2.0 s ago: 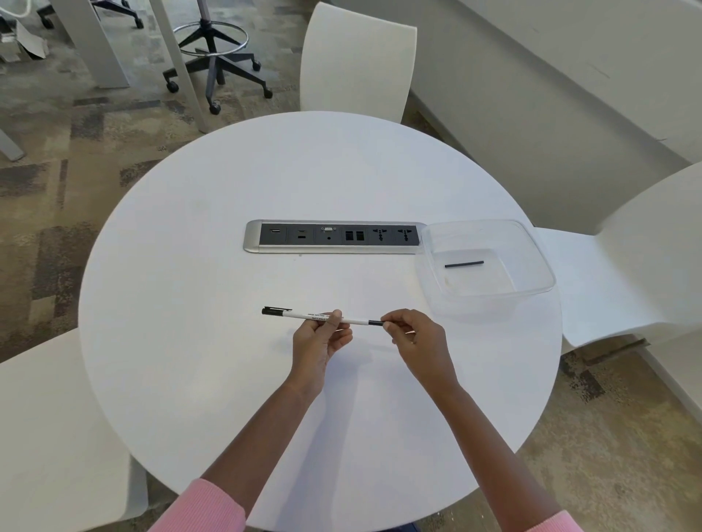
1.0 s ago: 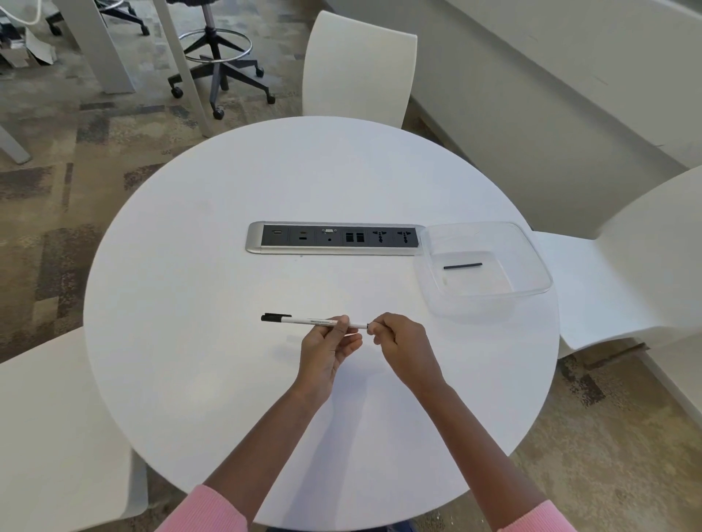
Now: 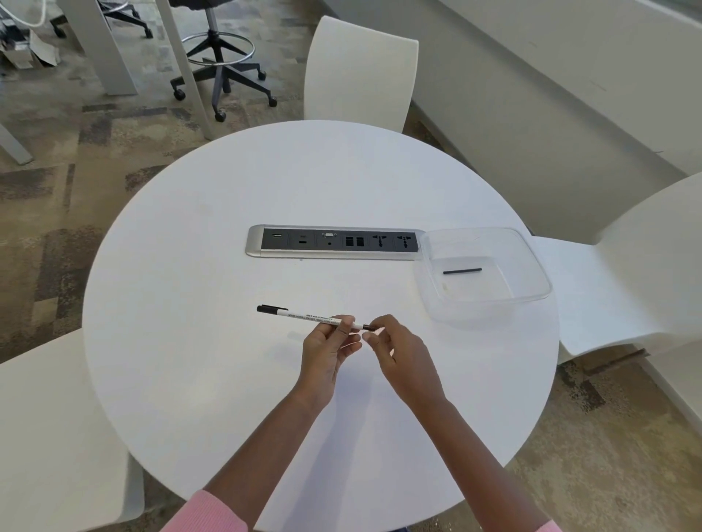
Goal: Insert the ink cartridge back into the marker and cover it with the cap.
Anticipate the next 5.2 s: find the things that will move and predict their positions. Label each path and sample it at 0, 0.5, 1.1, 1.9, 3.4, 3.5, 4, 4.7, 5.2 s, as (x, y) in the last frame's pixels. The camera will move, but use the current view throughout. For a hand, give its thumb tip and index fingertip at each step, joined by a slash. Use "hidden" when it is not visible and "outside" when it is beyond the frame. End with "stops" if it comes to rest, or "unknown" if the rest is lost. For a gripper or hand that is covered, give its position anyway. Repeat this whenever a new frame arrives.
white marker with black cap: (317, 318) (320, 314) (320, 309) (321, 300) (331, 288) (330, 287) (333, 287) (322, 289) (325, 291)
left hand: (350, 317)/(354, 320) (354, 314)/(358, 317) (353, 310)/(357, 311) (365, 303)/(368, 306) (368, 305)/(372, 308) (367, 306)/(371, 310) (369, 310)/(373, 320) (361, 295)/(366, 292) (366, 296)/(373, 296)
right hand: (366, 330)/(368, 332) (367, 324)/(367, 328) (377, 318)/(372, 335) (387, 311)/(379, 312) (383, 319)/(372, 328) (381, 320)/(373, 331) (377, 328)/(371, 333) (381, 308)/(378, 300) (389, 298)/(382, 305)

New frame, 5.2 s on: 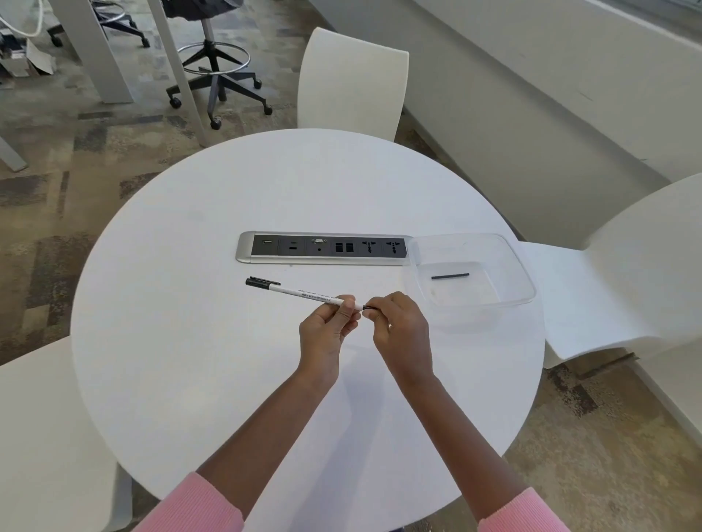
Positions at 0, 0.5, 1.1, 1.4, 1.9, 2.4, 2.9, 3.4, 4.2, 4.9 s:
white marker with black cap: (310, 296) (311, 297) (306, 307) (307, 308) (311, 304) (308, 306) (315, 305) (320, 298) (305, 292) (320, 283)
left hand: (351, 301)/(357, 300) (355, 306)/(359, 306) (346, 312)/(351, 311) (349, 314)/(355, 316) (356, 317)/(360, 322) (350, 310)/(356, 311) (356, 308)/(361, 313) (365, 310)/(372, 317) (345, 299)/(353, 306) (358, 302)/(365, 312)
right hand: (373, 303)/(367, 310) (365, 311)/(361, 322) (362, 318)/(364, 327) (364, 315)/(363, 331) (360, 325)/(364, 344) (367, 324)/(364, 316) (372, 312)/(376, 322) (370, 316)/(376, 339) (364, 306)/(368, 318) (362, 317)/(360, 330)

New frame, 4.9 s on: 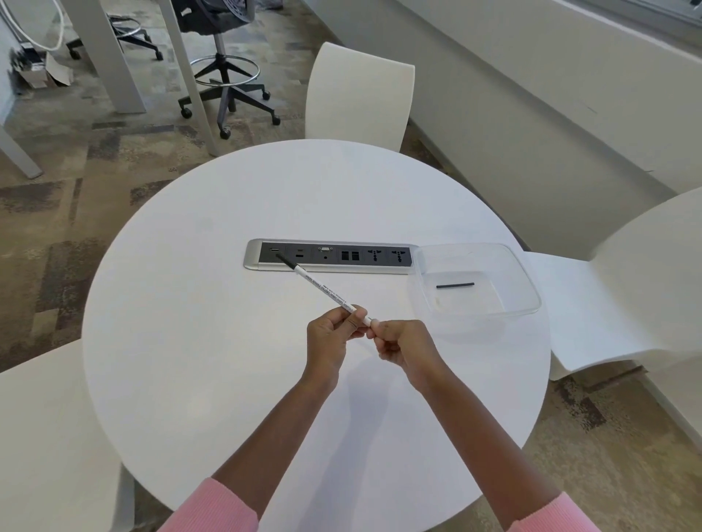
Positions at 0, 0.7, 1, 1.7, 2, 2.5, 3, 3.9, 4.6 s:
white marker with black cap: (327, 291) (310, 295) (313, 296) (324, 288) (324, 309) (324, 306) (331, 316) (355, 328) (346, 332)
left hand: (364, 310)/(370, 320) (353, 296)/(355, 310) (357, 297)/(359, 309) (364, 309)/(355, 326) (346, 303)/(355, 301) (331, 297)/(336, 298) (340, 310)/(344, 314) (320, 331)/(307, 307) (310, 358)/(299, 348)
right hand: (368, 325)/(366, 338) (365, 308)/(374, 316) (370, 304)/(378, 317) (365, 322)/(374, 346) (372, 320)/(379, 333) (379, 312)/(383, 321) (374, 345)/(376, 361) (355, 341)/(358, 336) (345, 343)/(352, 337)

